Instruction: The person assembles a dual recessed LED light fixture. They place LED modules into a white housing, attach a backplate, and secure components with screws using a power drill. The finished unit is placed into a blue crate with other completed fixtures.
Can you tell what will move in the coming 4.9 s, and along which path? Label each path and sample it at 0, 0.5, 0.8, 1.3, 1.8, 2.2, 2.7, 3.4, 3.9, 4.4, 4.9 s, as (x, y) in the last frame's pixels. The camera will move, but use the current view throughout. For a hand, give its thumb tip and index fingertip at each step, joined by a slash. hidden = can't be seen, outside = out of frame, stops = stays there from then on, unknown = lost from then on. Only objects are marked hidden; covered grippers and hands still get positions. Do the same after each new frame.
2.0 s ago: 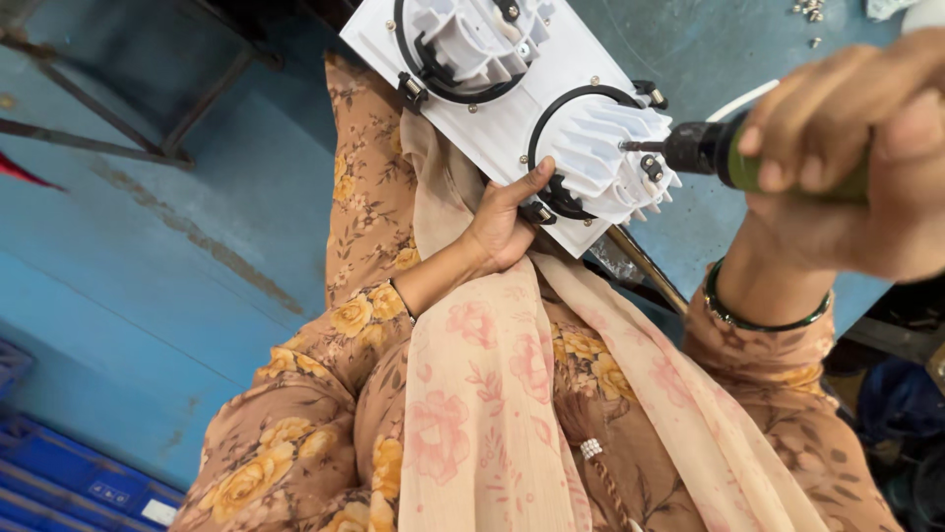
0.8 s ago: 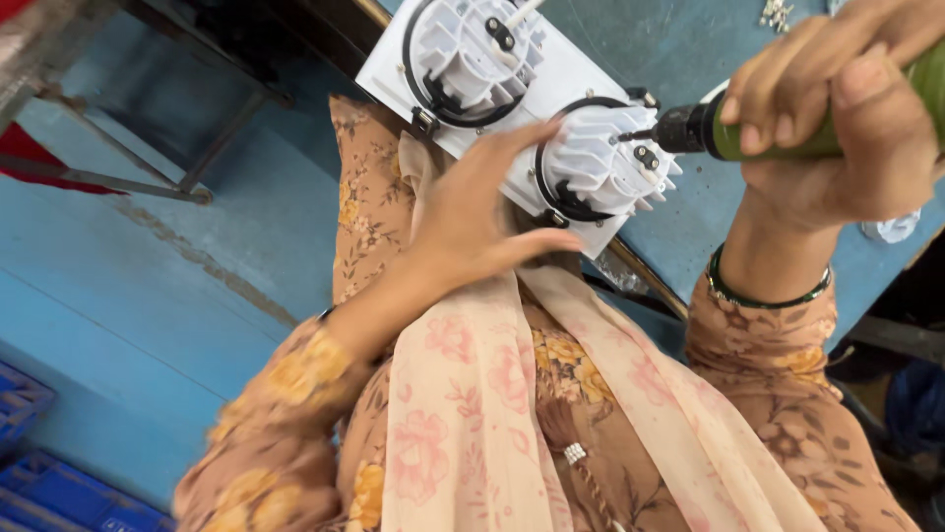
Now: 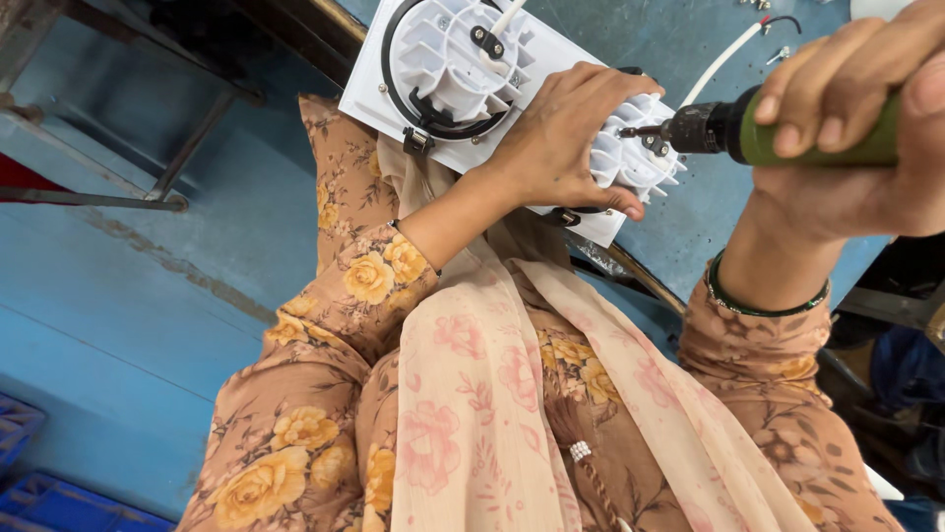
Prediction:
white dual LED light fixture: (505, 118) (502, 116) (499, 120) (503, 108) (512, 94) (548, 103) hidden outside outside outside outside
green and black power screwdriver: (783, 127) (768, 111) (763, 123) (815, 102) hidden hidden hidden hidden hidden hidden hidden
left hand: (641, 224)/(652, 86) (643, 219)/(653, 87) (659, 210)/(658, 90) (654, 184)/(654, 73) (486, 143)/(474, 55) (417, 82)/(427, 83) outside unknown
right hand: (929, 95)/(876, 123) (882, 130)/(876, 92) (878, 120)/(857, 95) (879, 113)/(875, 67) (845, 223)/(929, 172) (716, 182)/(708, 150) unknown

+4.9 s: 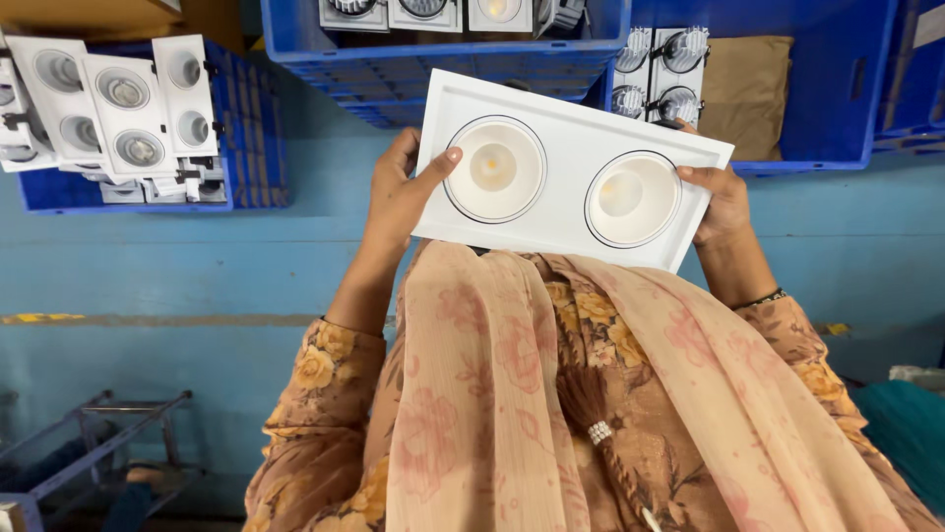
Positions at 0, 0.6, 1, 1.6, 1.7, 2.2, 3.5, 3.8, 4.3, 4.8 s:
white dual LED light fixture: (565, 180) (521, 125) (477, 119) (474, 91) (471, 47) outside outside outside outside (511, 3)
left hand: (456, 156)/(447, 149) (416, 103)/(424, 96) (379, 95)/(396, 94) (384, 88)/(401, 93) (390, 82)/(406, 88) (492, 31)/(511, 30) (489, 56)/(507, 68) (497, 46)/(507, 66) (527, 17)/outside (494, 1)/(493, 6)
right hand: (683, 172)/(671, 129) (646, 125)/(637, 86) (592, 146)/(582, 156) (599, 95)/(583, 111) (647, 52)/(607, 38) (649, 23)/(633, 24) outside outside (527, 33)/(549, 24) (520, 78)/(555, 21)

